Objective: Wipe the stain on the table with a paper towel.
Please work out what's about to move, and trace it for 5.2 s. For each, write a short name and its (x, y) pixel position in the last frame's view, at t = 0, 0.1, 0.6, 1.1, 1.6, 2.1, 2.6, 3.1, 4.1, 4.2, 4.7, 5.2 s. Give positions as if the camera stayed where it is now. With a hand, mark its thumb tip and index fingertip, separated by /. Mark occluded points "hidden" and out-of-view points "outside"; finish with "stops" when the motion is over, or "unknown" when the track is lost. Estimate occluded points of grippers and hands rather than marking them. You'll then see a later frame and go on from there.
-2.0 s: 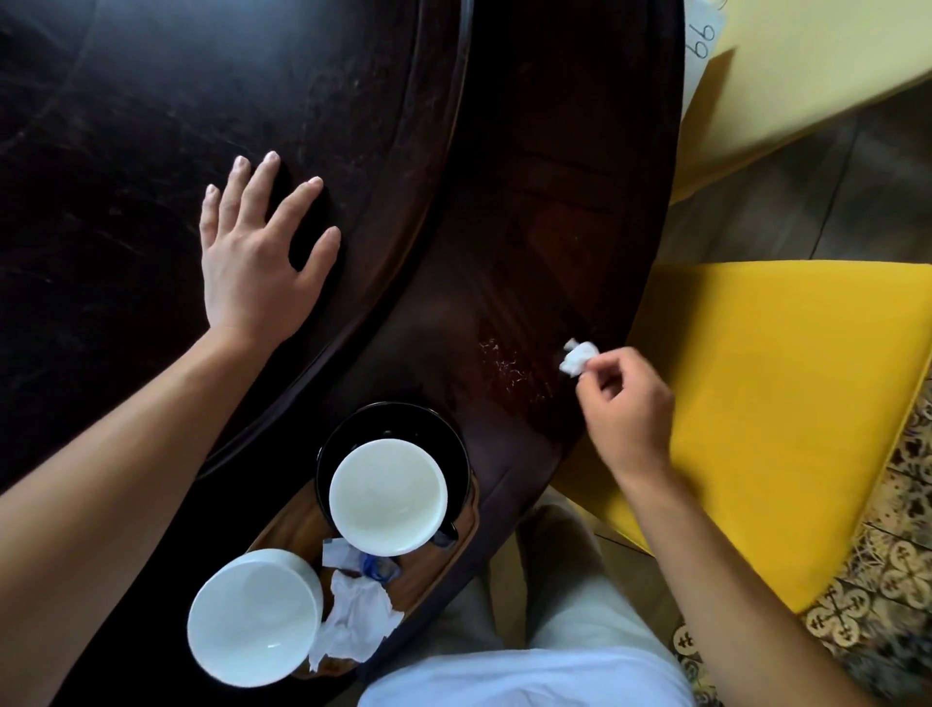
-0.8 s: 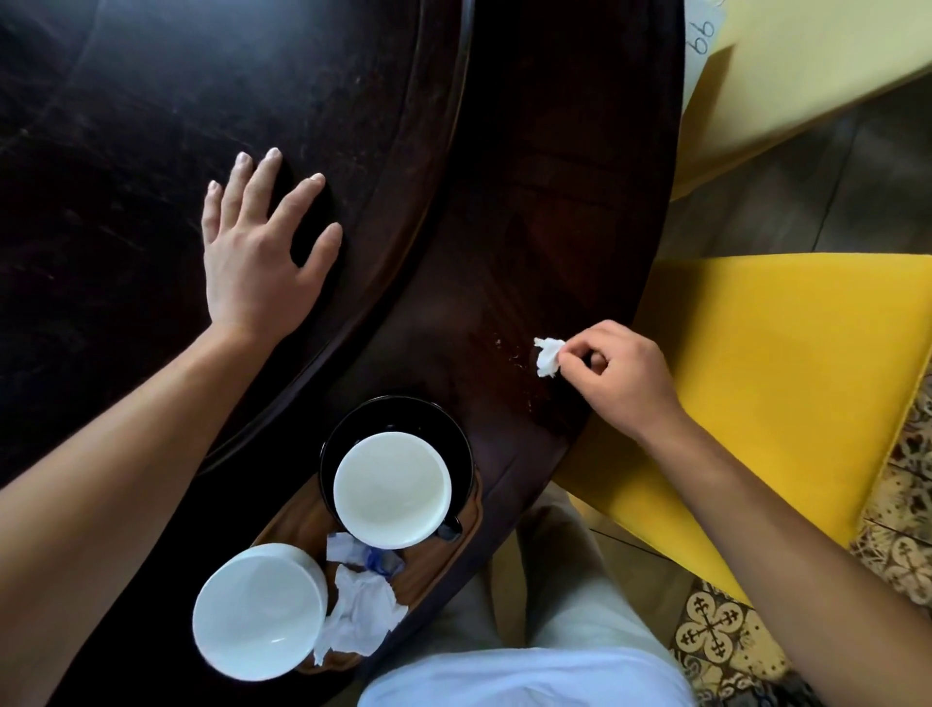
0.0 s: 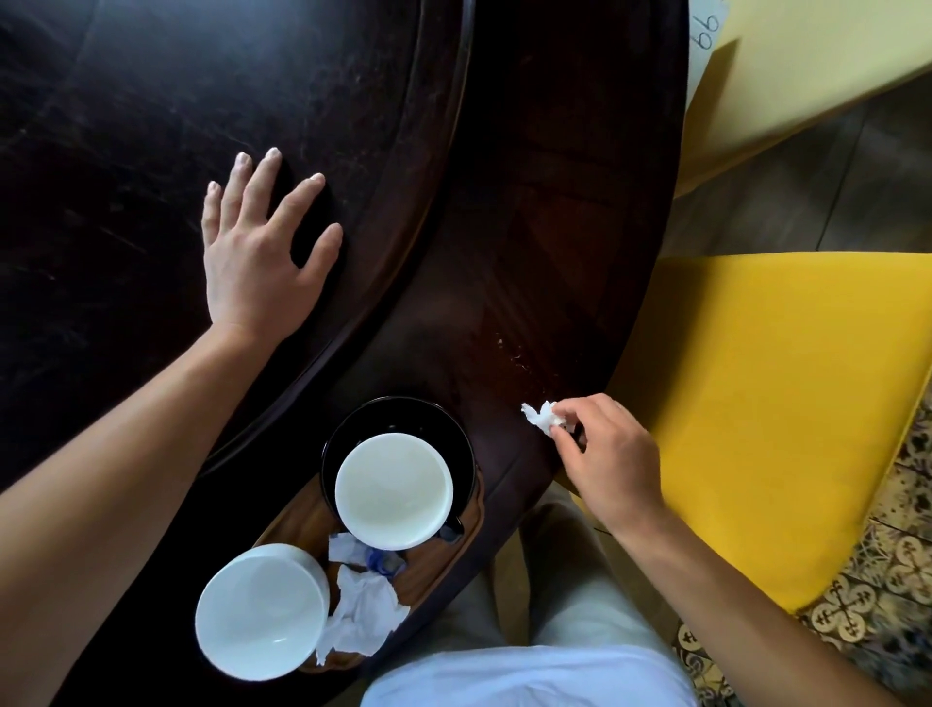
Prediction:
small crumpled white paper towel: (545, 417) (536, 404) (595, 333) (536, 428) (558, 331) (529, 334) (500, 346) (507, 341) (584, 294) (554, 327) (547, 374) (544, 422)
right hand: (555, 432)/(558, 414) (549, 416)/(550, 400) (609, 344)/(611, 332) (546, 433)/(544, 419) (569, 341)/(568, 326) (545, 340)/(544, 325) (514, 346)/(509, 331) (522, 341)/(512, 327) (603, 298)/(596, 284) (572, 331)/(568, 316) (563, 377)/(561, 365) (558, 414)/(544, 404)

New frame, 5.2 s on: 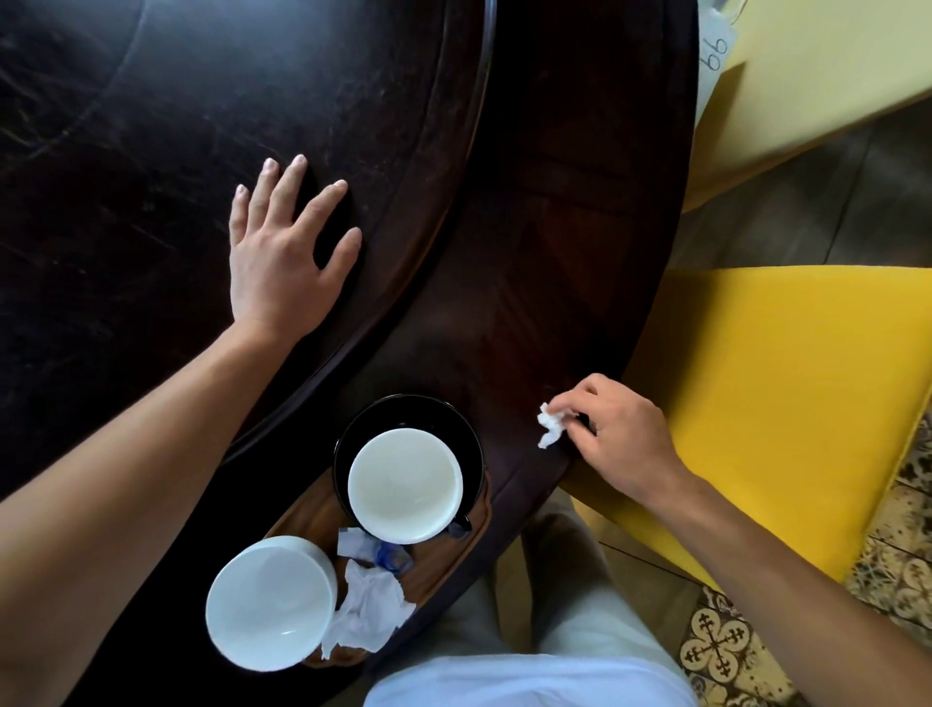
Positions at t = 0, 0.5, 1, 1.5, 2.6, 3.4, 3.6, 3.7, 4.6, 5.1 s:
small crumpled white paper towel: (552, 424) (547, 384) (569, 418) (572, 438) (570, 423) (553, 494) (564, 442) (564, 427) (424, 568) (423, 564)
left hand: (350, 227)/(333, 178) (348, 226)/(332, 179) (349, 226)/(332, 179) (349, 229)/(332, 181) (347, 227)/(330, 179) (349, 227)/(333, 180) (330, 237)/(324, 202) (324, 249)/(311, 210) (140, 456)/(53, 424) (134, 457)/(50, 425)
right hand: (565, 417)/(552, 407) (563, 388)/(553, 369) (584, 430)/(580, 411) (587, 444)/(580, 426) (586, 430)/(579, 413) (565, 505)/(564, 495) (570, 453)/(578, 443) (571, 439)/(579, 426) (435, 580)/(431, 569) (435, 577)/(433, 564)

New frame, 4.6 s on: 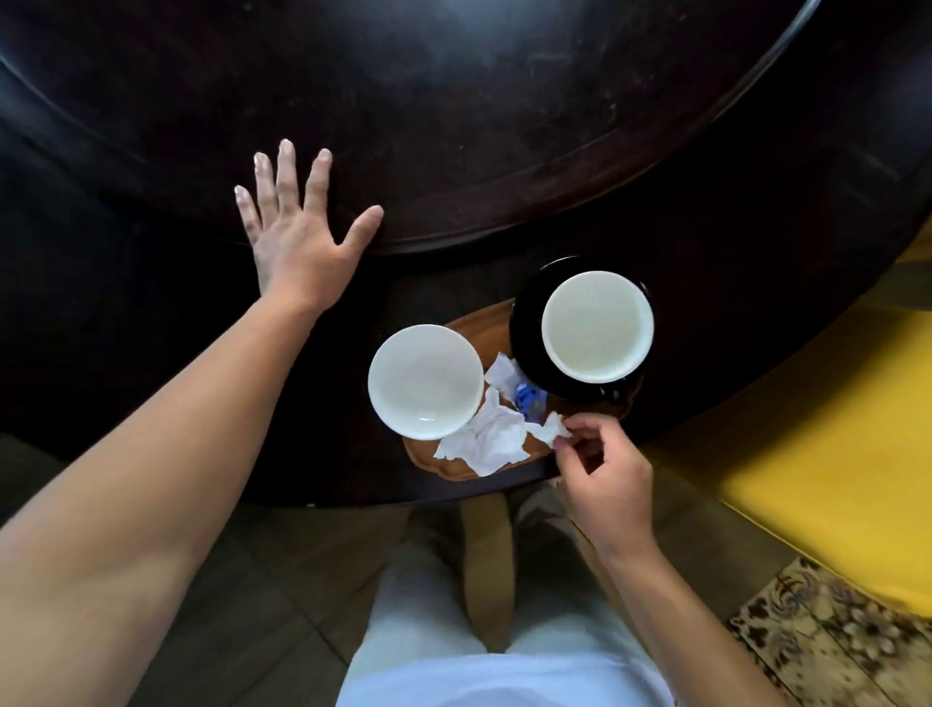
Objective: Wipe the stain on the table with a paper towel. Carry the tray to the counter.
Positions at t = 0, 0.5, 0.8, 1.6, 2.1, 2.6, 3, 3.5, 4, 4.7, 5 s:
small crumpled white paper towel: (549, 429) (545, 429) (546, 428) (547, 432) (547, 432) (547, 432) (545, 432) (545, 430) (590, 424) (785, 404) outside
wooden tray with dishes: (514, 385) (514, 385) (514, 385) (514, 385) (517, 387) (516, 387) (513, 387) (513, 385) (548, 357) (711, 262) (910, 191)
left hand: (373, 210)/(316, 155) (369, 208)/(314, 154) (374, 205)/(318, 153) (356, 449)/(329, 410) (407, 441)/(392, 388) (412, 437)/(400, 385) (420, 435)/(401, 380) (412, 433)/(397, 378) (391, 408)/(375, 329) (339, 343)/(328, 172) (253, 353)/(199, 44)
right hand: (559, 441)/(565, 426) (558, 440)/(562, 427) (563, 441)/(563, 416) (627, 402)/(647, 345) (625, 397)/(651, 329) (626, 406)/(631, 339) (610, 409)/(622, 329) (619, 407)/(618, 333) (710, 398)/(699, 293) outside outside

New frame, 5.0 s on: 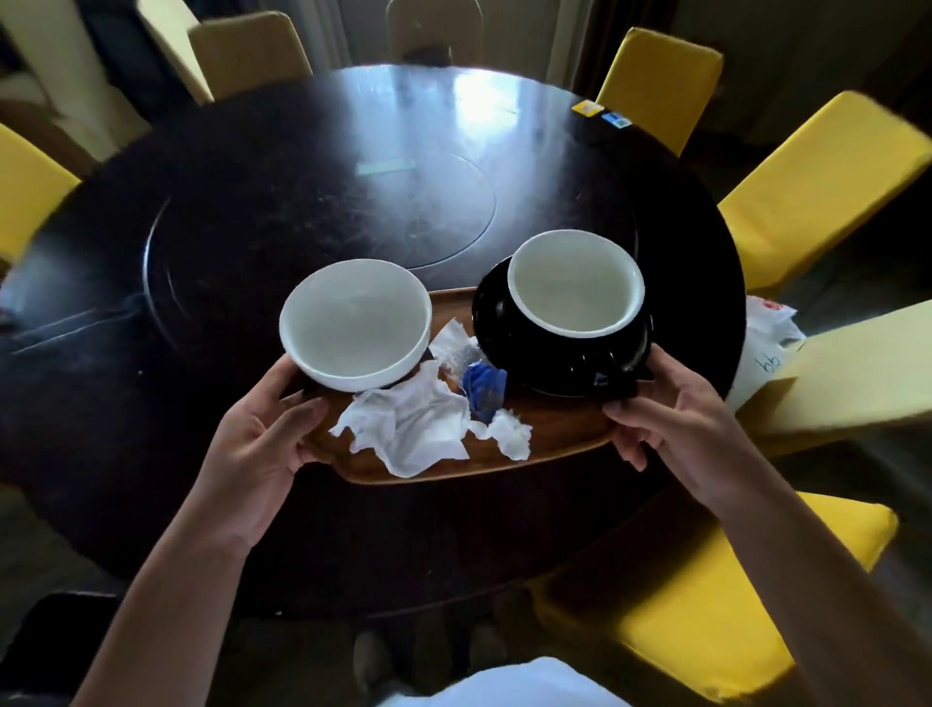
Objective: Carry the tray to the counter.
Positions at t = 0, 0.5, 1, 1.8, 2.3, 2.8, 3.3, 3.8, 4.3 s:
small crumpled white paper towel: (505, 433) (486, 467) (250, 514) outside outside hidden hidden hidden hidden
wooden tray with dishes: (467, 382) (434, 410) (210, 452) outside outside hidden hidden hidden hidden
left hand: (326, 408)/(329, 348) (254, 467)/(264, 394) outside outside unknown
right hand: (605, 411)/(598, 354) (594, 423)/(588, 361) (422, 421)/(386, 364) outside outside unknown

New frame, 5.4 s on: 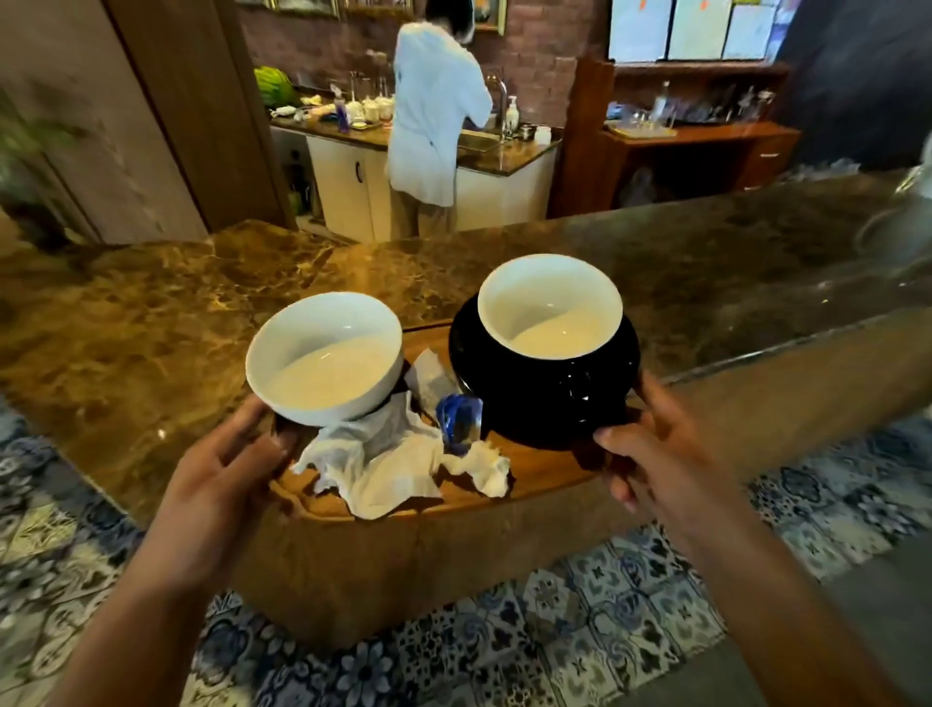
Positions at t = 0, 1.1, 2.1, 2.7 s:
small crumpled white paper towel: (482, 468) (366, 305) (377, 343) (372, 348)
wooden tray with dishes: (443, 420) (357, 278) (367, 323) (367, 327)
left hand: (299, 437)/(298, 379) (285, 269)/(296, 259) (301, 322)/(311, 300) (299, 324)/(309, 307)
right hand: (592, 428)/(604, 352) (429, 302)/(434, 266) (423, 336)/(443, 322) (419, 343)/(436, 324)

